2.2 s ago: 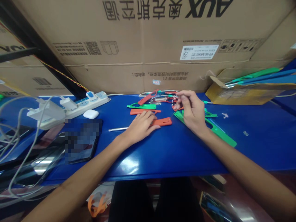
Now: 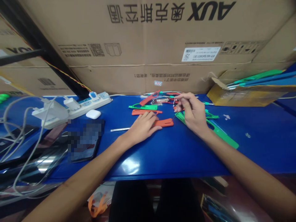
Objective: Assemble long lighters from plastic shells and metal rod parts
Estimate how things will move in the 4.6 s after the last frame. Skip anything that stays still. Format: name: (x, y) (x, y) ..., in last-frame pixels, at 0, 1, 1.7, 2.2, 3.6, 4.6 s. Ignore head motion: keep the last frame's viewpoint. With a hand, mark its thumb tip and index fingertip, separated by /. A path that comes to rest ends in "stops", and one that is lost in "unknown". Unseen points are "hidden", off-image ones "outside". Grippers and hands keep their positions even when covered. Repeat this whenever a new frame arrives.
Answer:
right hand: (183, 98)/(175, 100) (177, 102)/(172, 101) (177, 103)/(172, 100) (178, 101)/(169, 94) (180, 103)/(171, 97) (177, 106)/(170, 92)

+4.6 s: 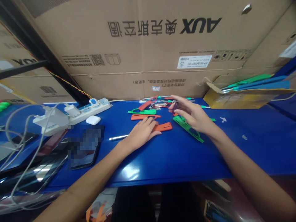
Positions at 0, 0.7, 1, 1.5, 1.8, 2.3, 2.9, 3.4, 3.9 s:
small screwdriver: (173, 107) (173, 108) (173, 109) (174, 112) (174, 113) (175, 114) (173, 111) stops
right hand: (174, 110)/(167, 98) (174, 110)/(166, 99) (175, 109)/(170, 103) (174, 112)/(169, 108) (176, 113)/(170, 105) (172, 114)/(167, 106) (172, 111)/(167, 107) (170, 110)/(171, 107) (173, 104)/(180, 109)

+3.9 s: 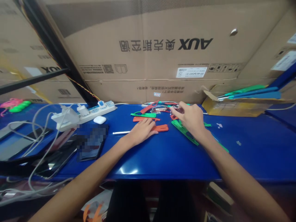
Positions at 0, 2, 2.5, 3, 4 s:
small screwdriver: (173, 115) (174, 133) stops
white earbud case: (99, 120) hidden (133, 198) (139, 185) (147, 187)

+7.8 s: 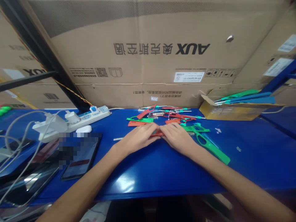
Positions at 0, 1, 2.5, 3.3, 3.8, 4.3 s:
orange long lighter: (156, 133) (176, 122) hidden (243, 98) stops
red plastic lighter shell: (144, 113) (144, 113) (144, 113) (145, 111) (165, 122) (156, 136)
left hand: (159, 136)/(159, 131) (164, 144)/(172, 134) (160, 136)/(163, 128) (147, 122)/(143, 119) (160, 130)/(163, 124) (120, 131)/(121, 125)
right hand: (161, 135)/(158, 131) (175, 125)/(173, 123) unknown

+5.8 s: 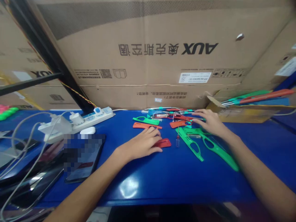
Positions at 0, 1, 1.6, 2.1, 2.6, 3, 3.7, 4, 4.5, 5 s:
metal rod with teal collar: (191, 119) (196, 119) (168, 118) (140, 90) (154, 112) (151, 122) (152, 127) (147, 125) (138, 125) (128, 134)
left hand: (163, 151)/(161, 143) (161, 143)/(162, 138) (163, 127)/(166, 116) (148, 110)/(155, 113) (158, 118)/(170, 120) (162, 136)/(157, 137) (158, 132)/(165, 124) (154, 128)/(159, 121) (146, 126)/(149, 126) (137, 135)/(138, 135)
right hand: (192, 118)/(190, 115) (198, 118)/(195, 119) (181, 124)/(174, 122) (182, 119)/(190, 99) (161, 134)/(159, 139) (170, 129)/(166, 133) (170, 135)/(165, 123) (174, 129)/(170, 125) (166, 133)/(166, 130) (160, 142)/(159, 140)

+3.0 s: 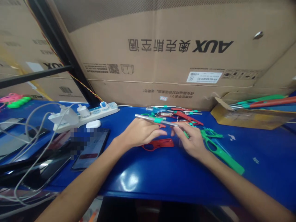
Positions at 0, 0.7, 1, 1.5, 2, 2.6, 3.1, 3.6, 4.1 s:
red plastic lighter shell: (158, 144) (158, 144) (158, 144) (158, 144) (158, 144) (156, 144) (161, 139) stops
metal rod with teal collar: (156, 120) (157, 124) (152, 122) (143, 122) (132, 130) (131, 141) (137, 135) stops
left hand: (167, 134)/(161, 135) (162, 130)/(170, 122) (159, 126)/(164, 119) (150, 124)/(154, 123) (142, 132)/(142, 131) (141, 143)/(141, 144) (147, 136)/(146, 136) stops
right hand: (175, 128)/(170, 132) (174, 134)/(170, 122) (178, 129)/(175, 124) (170, 132)/(170, 129) (164, 140)/(162, 138) (161, 147)/(160, 147) (166, 141)/(164, 142) (166, 139)/(163, 141) (163, 140)/(165, 141)

